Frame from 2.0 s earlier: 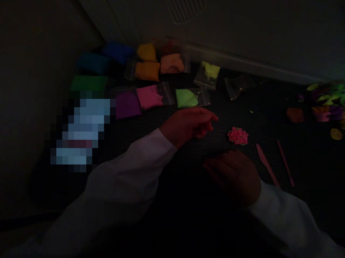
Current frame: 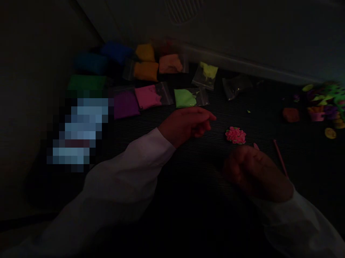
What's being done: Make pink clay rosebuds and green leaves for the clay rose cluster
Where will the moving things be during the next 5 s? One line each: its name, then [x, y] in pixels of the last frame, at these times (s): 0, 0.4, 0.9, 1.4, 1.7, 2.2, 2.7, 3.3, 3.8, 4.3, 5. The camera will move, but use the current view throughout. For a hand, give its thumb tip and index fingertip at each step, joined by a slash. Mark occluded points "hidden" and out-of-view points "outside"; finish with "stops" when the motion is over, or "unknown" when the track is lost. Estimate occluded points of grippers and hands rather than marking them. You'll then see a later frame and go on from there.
small green clay piece: [241, 160] [243, 159] [245, 158] [251, 158] [252, 159] [246, 156] [252, 162] [248, 161] [248, 165] [204, 167] hidden
right hand: [245, 160]/[241, 163] [244, 163]/[240, 161] [245, 162]/[238, 158] [251, 157]/[244, 164] [253, 157]/[249, 167] [247, 157]/[238, 156] [251, 164]/[249, 163] [246, 165]/[249, 160] [243, 170]/[241, 167] [207, 169]/[204, 160] [207, 169]/[205, 162]

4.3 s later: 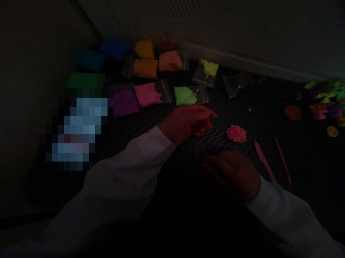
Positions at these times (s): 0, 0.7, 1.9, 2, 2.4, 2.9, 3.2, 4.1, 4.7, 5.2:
right hand: [207, 167]/[204, 159] [207, 167]/[205, 160] [211, 173]/[204, 162] [210, 173]/[203, 161] [209, 172]/[203, 160] [208, 177]/[200, 164] [207, 179]/[199, 166] [212, 173]/[205, 162] [208, 179]/[199, 167] [208, 177]/[201, 164]

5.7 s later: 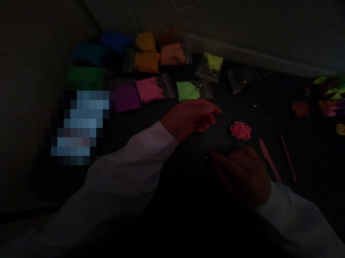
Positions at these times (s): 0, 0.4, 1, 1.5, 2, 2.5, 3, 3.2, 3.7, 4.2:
right hand: [216, 168]/[211, 155] [210, 164]/[209, 156] [212, 164]/[211, 156] [212, 168]/[206, 157] [216, 165]/[211, 153] [216, 168]/[209, 156] [215, 168]/[207, 156] [214, 169]/[207, 157] [212, 172]/[204, 160] [217, 164]/[211, 151]

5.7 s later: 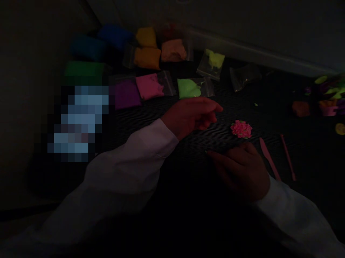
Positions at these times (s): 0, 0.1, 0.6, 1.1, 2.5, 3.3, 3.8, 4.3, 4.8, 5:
small green clay piece: [206, 152] [205, 152] hidden hidden [208, 154] [208, 153] [210, 155] [213, 153] [225, 149] [227, 149]
left hand: [215, 105]/[221, 111] [215, 105]/[221, 111] [215, 105]/[221, 111] [215, 105]/[221, 111] [215, 105]/[221, 111] [215, 105]/[221, 111] [216, 105]/[221, 112] [215, 105]/[221, 111] [224, 139]/[225, 139] [224, 146]/[228, 144]
right hand: [217, 165]/[209, 152] [216, 165]/[208, 153] [215, 166]/[207, 154] [215, 166]/[207, 154] [215, 166]/[210, 157] [216, 165]/[210, 156] [216, 165]/[211, 158] [217, 161]/[215, 156] [231, 159]/[228, 152] [234, 159]/[232, 153]

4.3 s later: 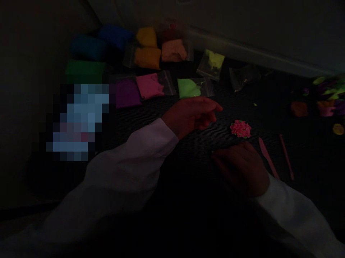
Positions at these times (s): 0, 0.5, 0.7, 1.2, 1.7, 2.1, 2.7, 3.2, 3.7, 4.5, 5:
small green clay piece: [212, 152] [224, 148] [227, 149] [226, 148] [226, 148] [229, 143] [230, 144] [232, 142] [231, 141] [233, 138] [234, 139]
left hand: [215, 105]/[221, 110] [224, 139]/[225, 138] [224, 145]/[227, 143] [225, 152]/[228, 146] [225, 150]/[226, 147] [225, 145]/[230, 142] [225, 146]/[230, 142] [226, 145]/[230, 141] [228, 148]/[230, 140] [230, 143]/[234, 138] [230, 142]/[230, 138]
right hand: [217, 160]/[215, 156] [231, 158]/[228, 152] [234, 159]/[231, 152] [233, 157]/[229, 151] [232, 157]/[229, 151] [232, 156]/[234, 143] [233, 152]/[231, 143] [235, 151]/[233, 143] [236, 149]/[232, 144] [238, 147]/[234, 141] [239, 147]/[234, 141]

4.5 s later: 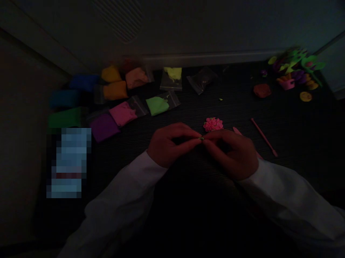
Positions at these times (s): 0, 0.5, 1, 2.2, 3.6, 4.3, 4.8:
small green clay piece: [202, 138] [202, 138] [214, 125] hidden hidden hidden hidden
left hand: [199, 143]/[202, 138] [199, 142]/[200, 139] [192, 117]/[196, 118] unknown
right hand: [207, 145]/[204, 140] [208, 145]/[204, 140] [221, 133]/[216, 125] unknown

